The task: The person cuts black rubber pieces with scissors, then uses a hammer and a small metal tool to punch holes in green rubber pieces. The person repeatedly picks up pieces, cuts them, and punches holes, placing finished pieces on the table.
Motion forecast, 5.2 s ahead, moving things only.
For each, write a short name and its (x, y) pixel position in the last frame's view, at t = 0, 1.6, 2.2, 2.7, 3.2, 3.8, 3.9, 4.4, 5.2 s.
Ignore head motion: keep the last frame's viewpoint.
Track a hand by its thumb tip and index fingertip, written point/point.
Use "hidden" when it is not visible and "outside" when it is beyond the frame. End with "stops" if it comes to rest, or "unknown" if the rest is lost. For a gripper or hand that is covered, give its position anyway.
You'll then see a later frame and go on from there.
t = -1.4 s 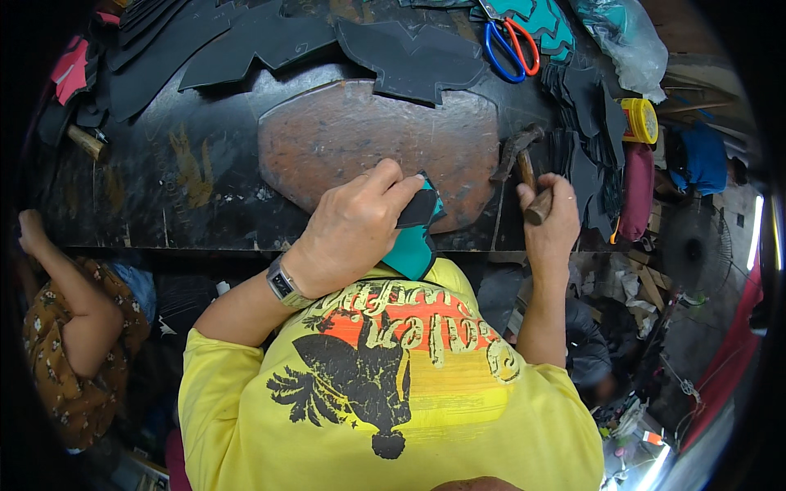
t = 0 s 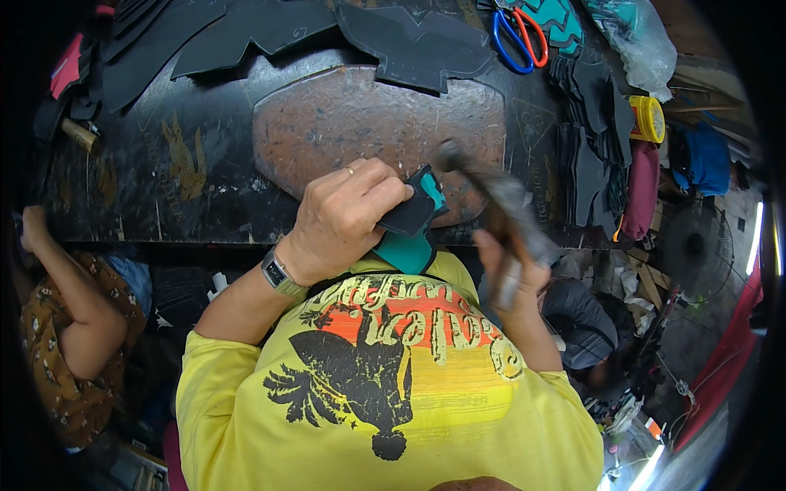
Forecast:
teal rubber piece with black edging: (414, 221) (417, 218) (418, 210) (416, 208) (403, 206) (395, 212) (390, 213) stops
wooden-handled hammer: (501, 215) (501, 233) (483, 214) (504, 186) (528, 174) stops
wooden-handled metal awl: (506, 280) (503, 295) (498, 280) (512, 243) (440, 237) (422, 251) (422, 253) (418, 258) (402, 269)
left hand: (392, 204)/(401, 191) (385, 210)/(382, 195) (384, 207)/(379, 193) (390, 199)/(378, 190) (391, 200)/(381, 192) (376, 203)/(367, 190) (368, 201)/(363, 185) (356, 204)/(359, 189) (354, 199)/(362, 186)
right hand: (471, 235)/(492, 200) (462, 237)/(478, 194) (469, 236)/(479, 188) (490, 209)/(511, 172) (416, 211)/(417, 203) (404, 233)/(413, 219) (404, 234)/(412, 221) (403, 249)/(408, 228) (398, 254)/(403, 236)

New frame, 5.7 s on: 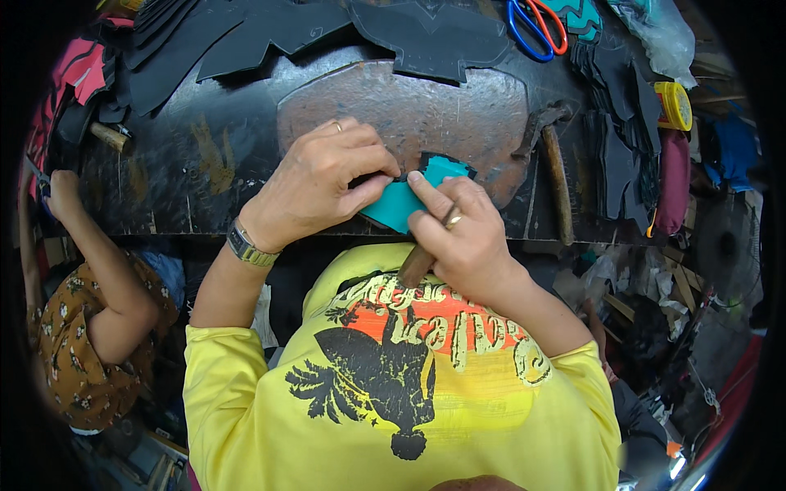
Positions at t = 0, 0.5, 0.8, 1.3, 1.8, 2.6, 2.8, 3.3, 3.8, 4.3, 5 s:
teal rubber piece with black edging: (407, 199) (447, 201) (442, 203) (450, 197) (447, 197) (467, 196) (469, 196) (472, 194) (457, 199) (472, 193) (447, 184)
wooden-handled hammer: (555, 164) (555, 164) (555, 164) (555, 164) (555, 164) (554, 158) (557, 160) (580, 202) (522, 207) (583, 161) (567, 148)
wooden-handled metal awl: (424, 255) (460, 259) (458, 261) (442, 268) (440, 268) (590, 219) (571, 203) (582, 291) (543, 280) (579, 218) (489, 221)
left hand: (384, 181)/(386, 172) (409, 193)/(412, 180) (399, 194)/(408, 184) (402, 192)/(403, 182) (402, 190)/(400, 182) (406, 181)/(404, 177) (409, 182)/(405, 177) stops
right hand: (427, 234)/(428, 219) (442, 244)/(448, 216) (443, 248)/(448, 220) (439, 244)/(441, 221) (436, 242)/(432, 215) (556, 177)/(572, 161) (555, 177)/(572, 163) (545, 211)/(569, 170) (509, 233)/(523, 197) (564, 177)/(575, 147) (436, 204)/(463, 178)

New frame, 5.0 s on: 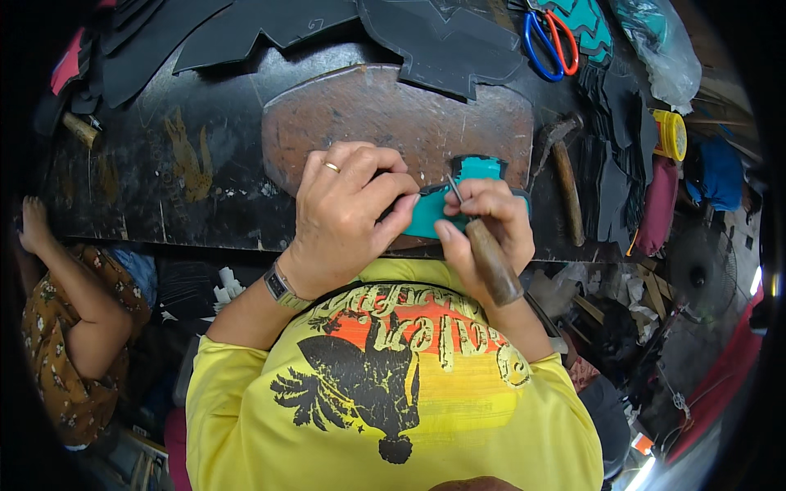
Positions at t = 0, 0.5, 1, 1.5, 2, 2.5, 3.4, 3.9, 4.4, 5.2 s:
teal rubber piece with black edging: (445, 206) (460, 196) (461, 194) stops
wooden-handled metal awl: (485, 249) (463, 269) (462, 274) (463, 269) (469, 268) (472, 262) (463, 265) (474, 259) (468, 260) (468, 263)
left hand: (404, 199)/(404, 189) (404, 210)/(406, 197) (406, 208)/(406, 199) (397, 214)/(403, 202) (402, 215)/(402, 206) (398, 217)/(395, 209) (395, 222)/(393, 213) (402, 220)/(396, 218) (394, 231)/(394, 223) (395, 227)/(394, 225)
right hand: (431, 226)/(463, 203) (427, 239)/(440, 233) (425, 241)/(437, 235) (425, 237)/(436, 231) (431, 235)/(439, 228) (425, 232)/(438, 227) (424, 232)/(433, 228) (428, 233)/(439, 229) (425, 233)/(436, 228) (420, 236)/(431, 234)

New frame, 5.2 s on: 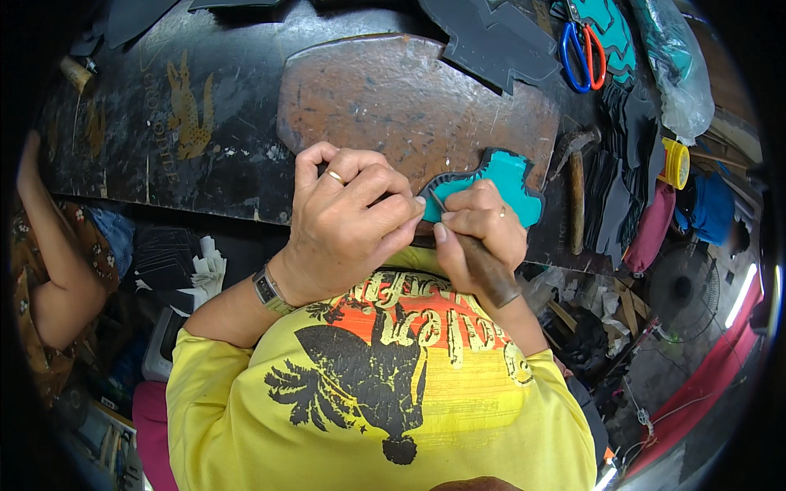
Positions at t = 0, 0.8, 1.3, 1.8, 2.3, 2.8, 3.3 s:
teal rubber piece with black edging: (486, 183) (483, 184) (492, 196) (489, 189) (489, 182) (482, 190) (503, 193)
wooden-handled hammer: (577, 182) (577, 182) (583, 180) (602, 182) (500, 234) (531, 242) (605, 199)
wooden-handled metal awl: (480, 259) (484, 264) (592, 221) (609, 233) (510, 300) (546, 312) (603, 271)
left hand: (405, 212)/(408, 210) (393, 226)/(400, 215) (400, 245)/(409, 217) (406, 262)/(437, 222) (401, 268)/(435, 224) (404, 268)/(436, 229) (460, 244)/(513, 202)
right hand: (433, 225)/(447, 224) (433, 234)/(445, 234) (562, 179)/(579, 175) (587, 198)/(604, 182) (472, 255)/(486, 207) (497, 258)/(519, 226) (589, 221)/(607, 180)

